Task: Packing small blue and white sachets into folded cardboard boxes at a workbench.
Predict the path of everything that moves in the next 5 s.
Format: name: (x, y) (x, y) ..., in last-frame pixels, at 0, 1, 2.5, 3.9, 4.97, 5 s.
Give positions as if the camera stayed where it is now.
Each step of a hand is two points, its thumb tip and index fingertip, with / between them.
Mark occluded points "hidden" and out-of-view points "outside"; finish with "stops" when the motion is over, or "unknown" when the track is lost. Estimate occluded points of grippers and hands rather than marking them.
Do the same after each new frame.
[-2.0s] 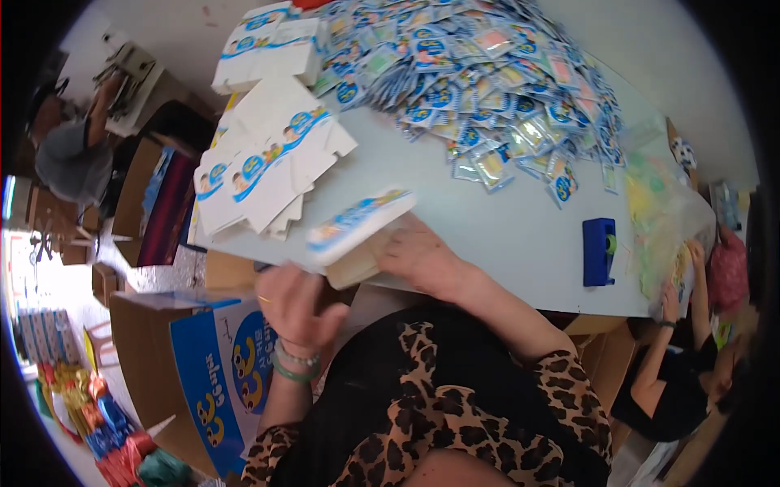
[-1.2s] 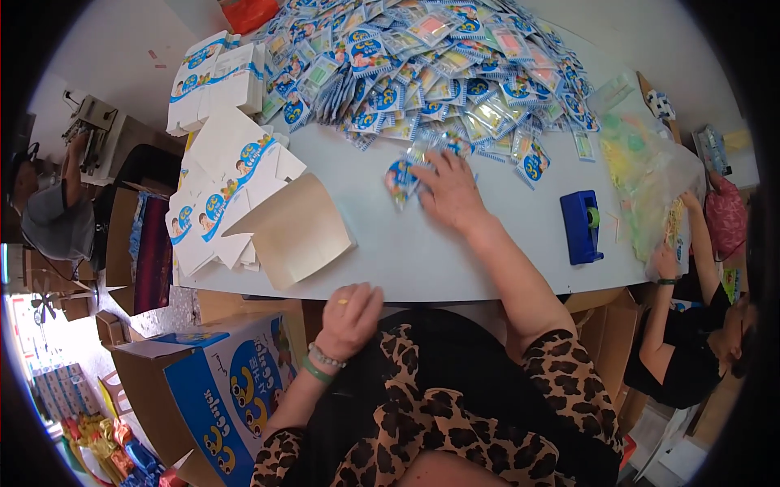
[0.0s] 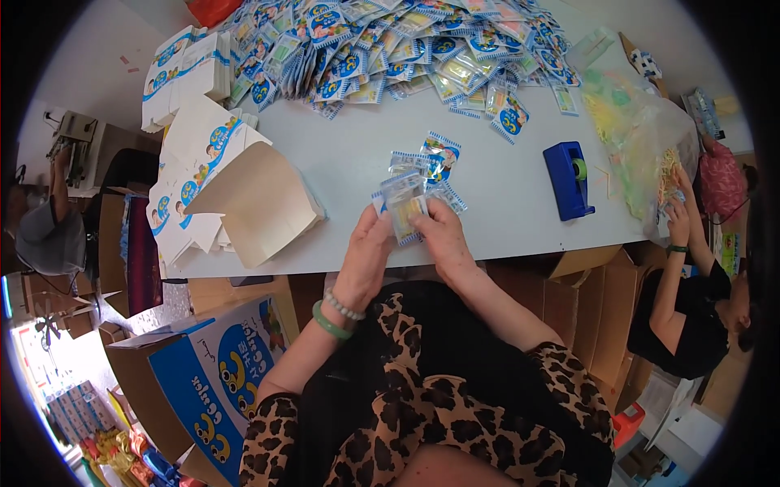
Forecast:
thick stack of blue and white sachets: (402, 205) (376, 221) (376, 234) (382, 226) (376, 221) (376, 222)
blue and white sachet: (509, 118) (509, 118) (509, 118) (424, 151) hidden hidden
left hand: (390, 217)/(395, 202) (382, 220)/(388, 213) (374, 222)/(375, 210) (382, 221)/(379, 206) (378, 211)/(377, 204) (378, 211)/(377, 205)
right hand: (412, 217)/(408, 212) (426, 219)/(416, 203) (438, 213)/(439, 199) (433, 171)/(447, 155) (470, 100)/(477, 70) (471, 98)/(475, 69)

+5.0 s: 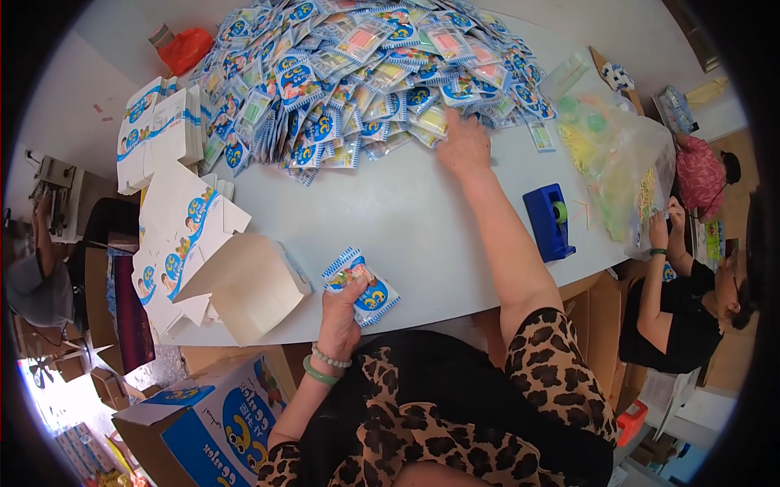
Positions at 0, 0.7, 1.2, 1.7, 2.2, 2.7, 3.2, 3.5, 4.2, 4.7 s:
handful of clear-backed sachets: (431, 123) (389, 228) (378, 228) (370, 227) (370, 227) (370, 227) (370, 227) (372, 222) (390, 219) (390, 219)
right hand: (445, 145)/(448, 114) (420, 211)/(413, 180) (413, 204)/(419, 194) (409, 173)/(406, 153) (386, 266)/(383, 243) (379, 225)/(380, 203) (410, 187)/(414, 179) (392, 228)/(392, 211) (371, 282)/(376, 257) (360, 299)/(368, 260)

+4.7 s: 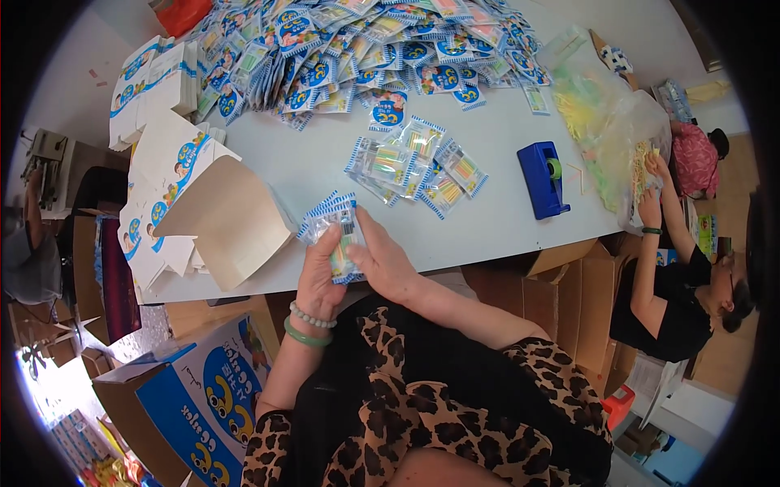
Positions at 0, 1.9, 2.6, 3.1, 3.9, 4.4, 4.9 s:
thick stack of blue and white sachets: (336, 236) (345, 247) (348, 248) (348, 244) (350, 238) (358, 233) (221, 230)
left hand: (340, 230)/(341, 212) (346, 242)/(347, 223) (350, 244)/(348, 225) unknown
right hand: (351, 245)/(360, 207) (404, 181)/(405, 161) (423, 154)/(405, 152) (421, 150)/(400, 144) (394, 197)/(389, 162) (355, 252)/(365, 207) (291, 217)/(270, 184)

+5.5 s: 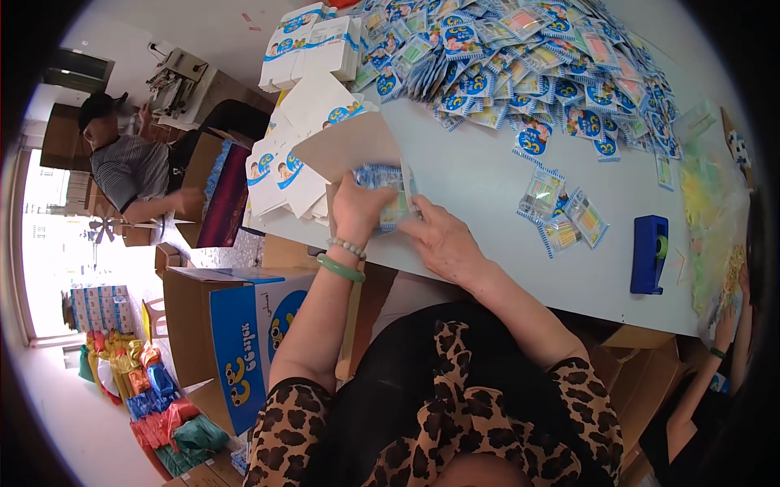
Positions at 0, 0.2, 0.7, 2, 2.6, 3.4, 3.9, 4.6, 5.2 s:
small stack of blue and white sachets: hidden hidden hidden (499, 247) (515, 250) (462, 237) (460, 238) (477, 229) (458, 236)
blue and white sachet: (585, 219) (585, 219) (585, 219) (499, 210) (513, 206) stops
left hand: (386, 194)/(365, 177) (399, 195)/(380, 173) (382, 208)/(363, 182) (432, 248)/(434, 235) (471, 255)/(466, 253) (469, 236)/(475, 224) (455, 232)/(461, 217) (461, 220)/(477, 210) (452, 226)/(459, 216)
right hand: (420, 240)/(406, 226) (421, 245)/(407, 230) (429, 251)/(411, 229) (519, 237)/(527, 207) (534, 261)/(530, 248) (481, 239)/(489, 222) (517, 158)/(529, 156) (481, 227)/(492, 198) (574, 133)/(591, 117)

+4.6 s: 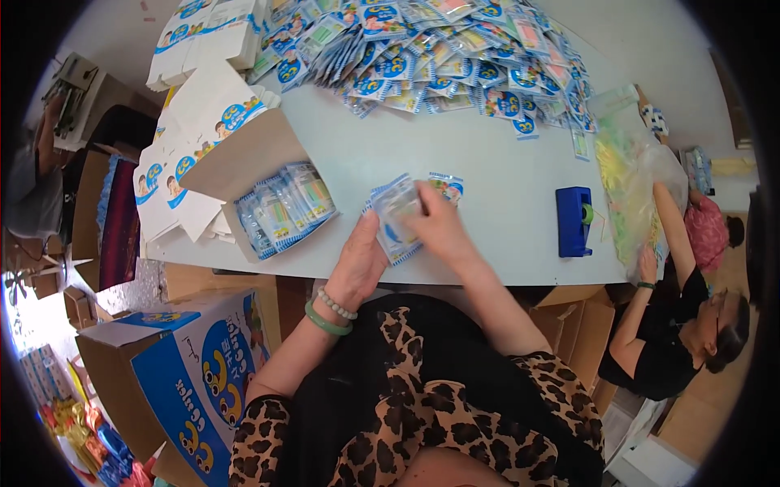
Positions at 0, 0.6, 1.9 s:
small stack of blue and white sachets: (396, 220) (376, 231) (377, 237)
handful of blue and white sachets: hidden (496, 103) (493, 173)
left hand: (380, 215)/(393, 201) (369, 222)/(373, 209) (375, 226)/(376, 214)
right hand: (400, 217)/(407, 186) (484, 111)/(502, 95) (496, 160)/(500, 164)

